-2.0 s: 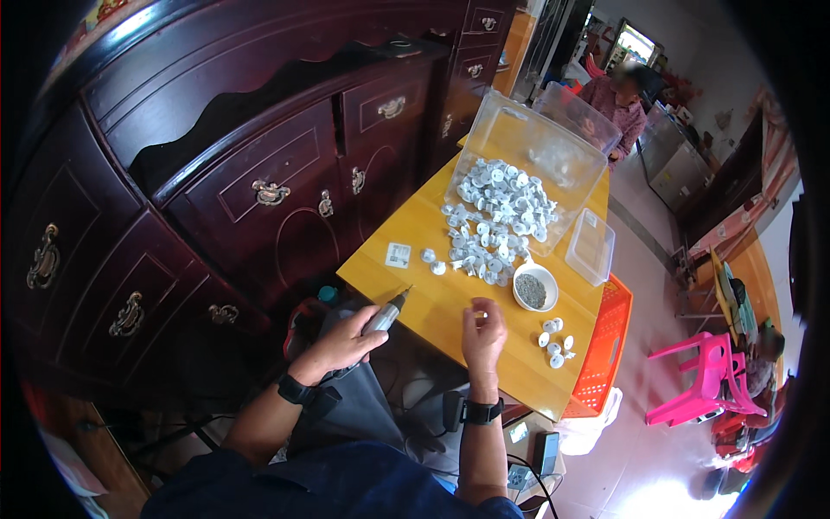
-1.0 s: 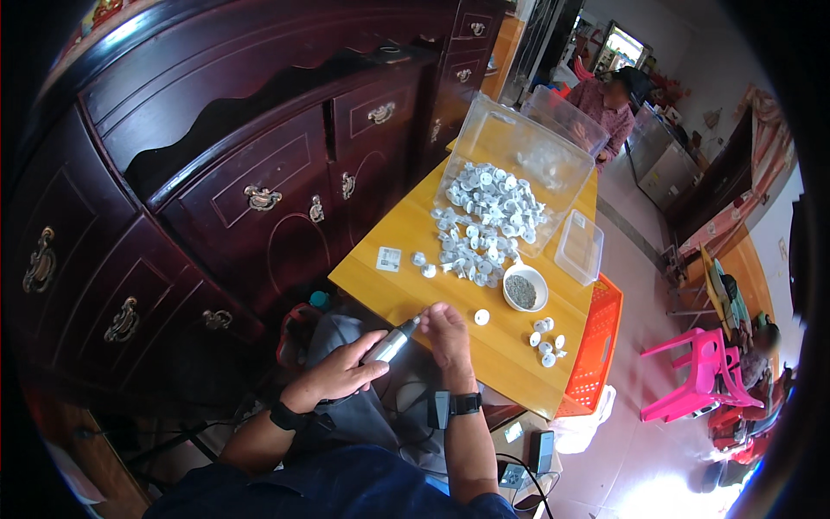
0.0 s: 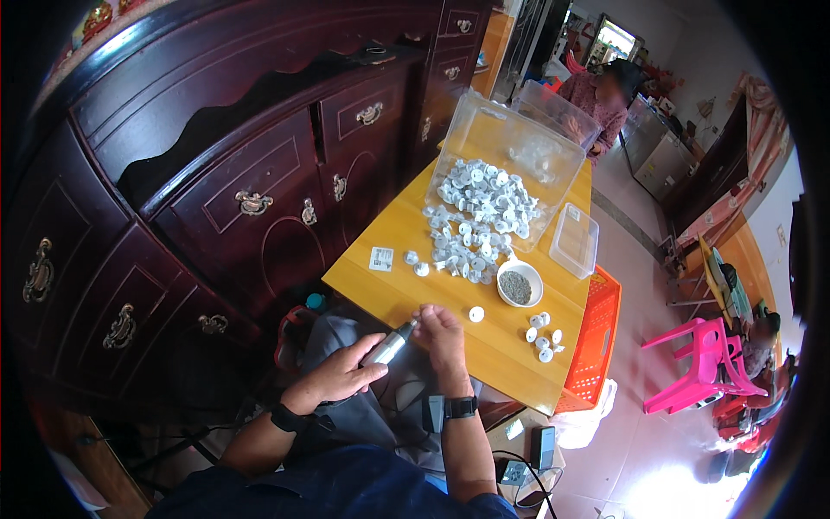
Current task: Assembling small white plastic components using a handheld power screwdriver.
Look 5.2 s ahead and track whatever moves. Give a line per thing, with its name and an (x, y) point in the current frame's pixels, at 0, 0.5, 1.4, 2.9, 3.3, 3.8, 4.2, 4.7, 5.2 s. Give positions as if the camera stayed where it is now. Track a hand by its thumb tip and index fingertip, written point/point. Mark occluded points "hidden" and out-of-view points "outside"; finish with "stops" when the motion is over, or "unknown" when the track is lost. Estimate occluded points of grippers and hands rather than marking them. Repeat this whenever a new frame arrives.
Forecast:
handheld power screwdriver: (388, 346) (391, 349) (395, 350) (419, 351) (429, 348) (429, 347) (425, 347) (408, 339) (401, 336)
left hand: (385, 368)/(387, 340) (387, 371)/(389, 342) (389, 373)/(393, 345) (416, 374)/(414, 342) (427, 369)/(424, 336) (427, 368)/(423, 337) (424, 368)/(420, 338) (397, 358)/(406, 331) (394, 355)/(403, 329)
right hand: (427, 308)/(421, 307) (435, 310)/(429, 312) (437, 309)/(436, 309) (468, 318)/(470, 311) (467, 318)/(470, 313) (465, 319)/(468, 314) (462, 318)/(465, 314) (445, 311)/(447, 308) (440, 309)/(439, 308)

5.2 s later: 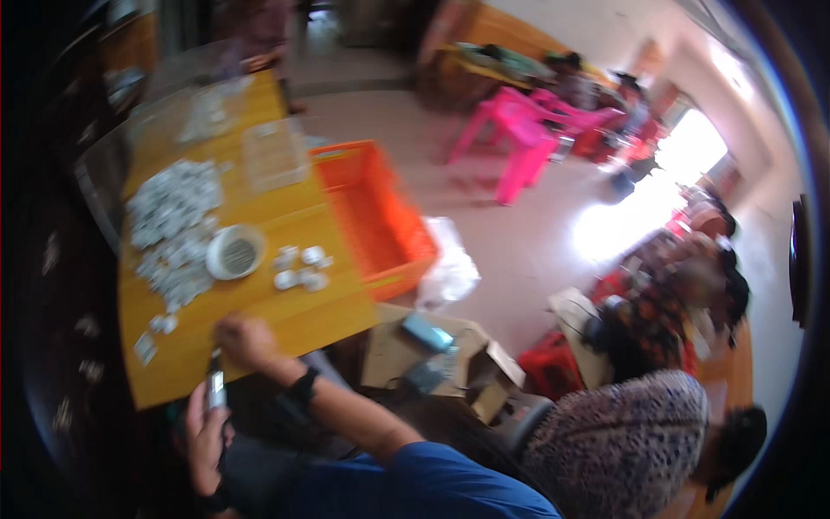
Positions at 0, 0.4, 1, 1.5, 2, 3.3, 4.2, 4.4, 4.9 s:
handheld power screwdriver: (215, 387) (234, 381) (223, 385) (212, 386) (211, 394) (227, 448) (226, 444) (226, 443) (224, 427)
small round white plastic component: hidden hidden (248, 317) (319, 283) stops
left hand: (224, 407)/(213, 379) (244, 400)/(234, 374) (230, 399)/(223, 377) (227, 403)/(211, 380) (228, 414)/(210, 388) (250, 472)/(219, 445) (249, 467)/(216, 442) (249, 467)/(217, 441) (247, 453)/(216, 422)
right hand: (224, 331)/(225, 329) (246, 328)/(242, 322) (245, 317)/(246, 310) (318, 286)/(311, 271) (365, 361)/(362, 367) (313, 395)/(311, 398) (324, 400)/(325, 404) (326, 396)/(328, 399) (334, 387)/(337, 388)

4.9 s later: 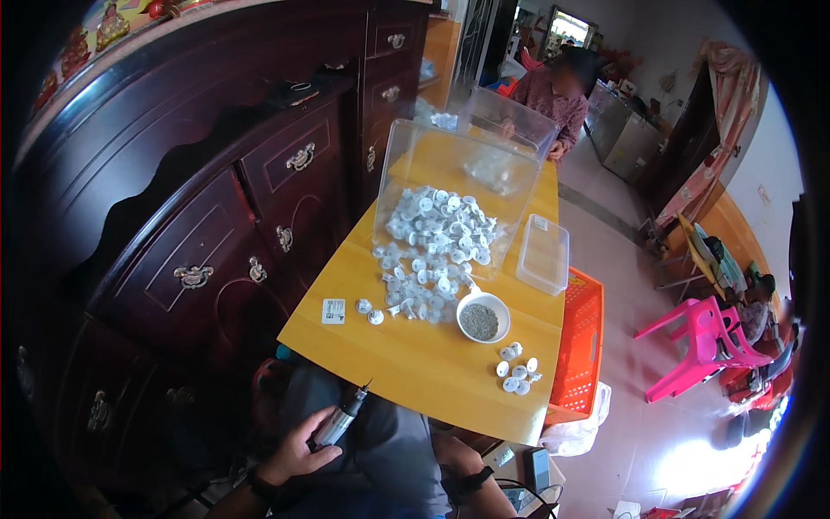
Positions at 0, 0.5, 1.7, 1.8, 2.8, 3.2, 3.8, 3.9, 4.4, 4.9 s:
handheld power screwdriver: (338, 420) (328, 410) (349, 412) (349, 413) (341, 414) (341, 412) (331, 413) (332, 412) (320, 406) (320, 405)
small round white plastic component: (376, 317) (376, 317) (376, 317) (376, 317) (376, 317) (376, 317) (376, 317) (376, 317) (376, 317) (387, 334)
left hand: (340, 452)/(333, 410) (334, 442)/(323, 397) (355, 447)/(343, 399) (356, 447)/(344, 399) (346, 437)/(342, 400) (343, 437)/(337, 398) (334, 437)/(331, 402) (332, 436)/(324, 401) (328, 431)/(317, 395) (328, 432)/(318, 397)
right hand: (427, 447)/(427, 448) (463, 342)/(465, 341) (468, 311)/(472, 313) (465, 311)/(467, 314) (379, 357)/(379, 354) (373, 359)/(373, 357) (361, 361)/(361, 358) (360, 363)/(360, 361) (368, 334)/(371, 328) (382, 324)/(387, 313)

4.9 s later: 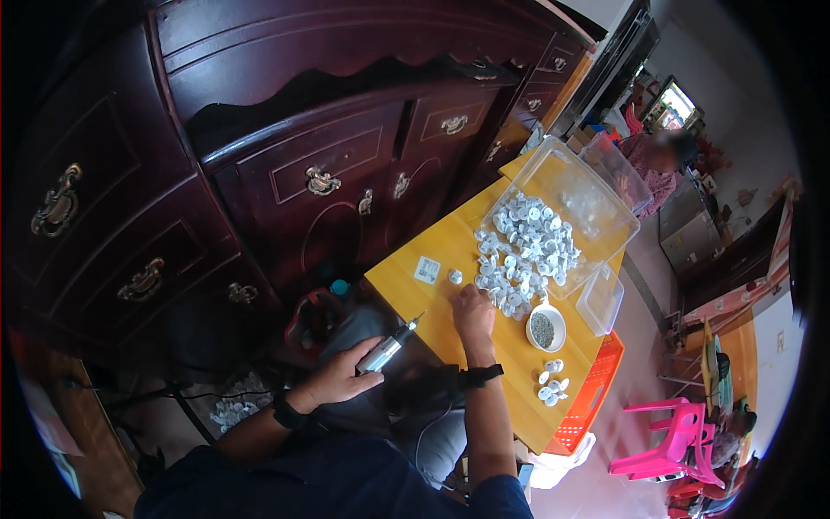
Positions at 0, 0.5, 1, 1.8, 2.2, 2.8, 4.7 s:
handheld power screwdriver: (385, 350) (412, 357) (420, 357) (421, 358) (422, 357) (421, 357) (411, 361)
small round white plastic component: (465, 309) (468, 327) (472, 330) (467, 332) (467, 332) (465, 332) hidden
left hand: (382, 378)/(384, 342) (404, 383)/(410, 347) (414, 382)/(419, 346) (416, 381)/(422, 347) (416, 382)/(421, 347) (418, 378)/(422, 352) (406, 385)/(415, 356)
right hand: (457, 299)/(464, 291) (465, 326)/(469, 317) (466, 328)/(467, 322) (461, 328)/(460, 324) (460, 328)/(460, 325) (458, 330)/(458, 326) (531, 327)/(533, 325)

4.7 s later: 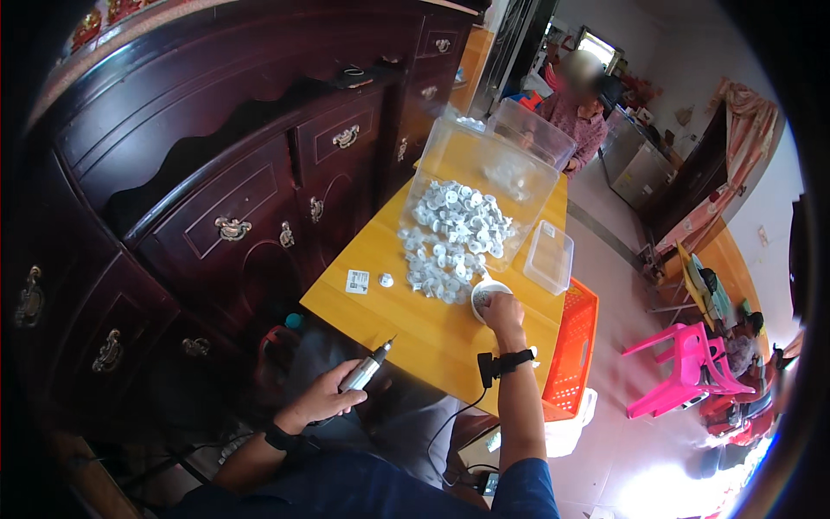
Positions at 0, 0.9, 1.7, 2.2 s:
left hand: (365, 395)/(367, 366) (368, 395)/(369, 362) (355, 388)/(359, 359) (350, 385)/(350, 357)
right hand: (483, 305)/(486, 303) (466, 294)/(465, 298) (394, 321)/(389, 322) (384, 321)/(380, 326)

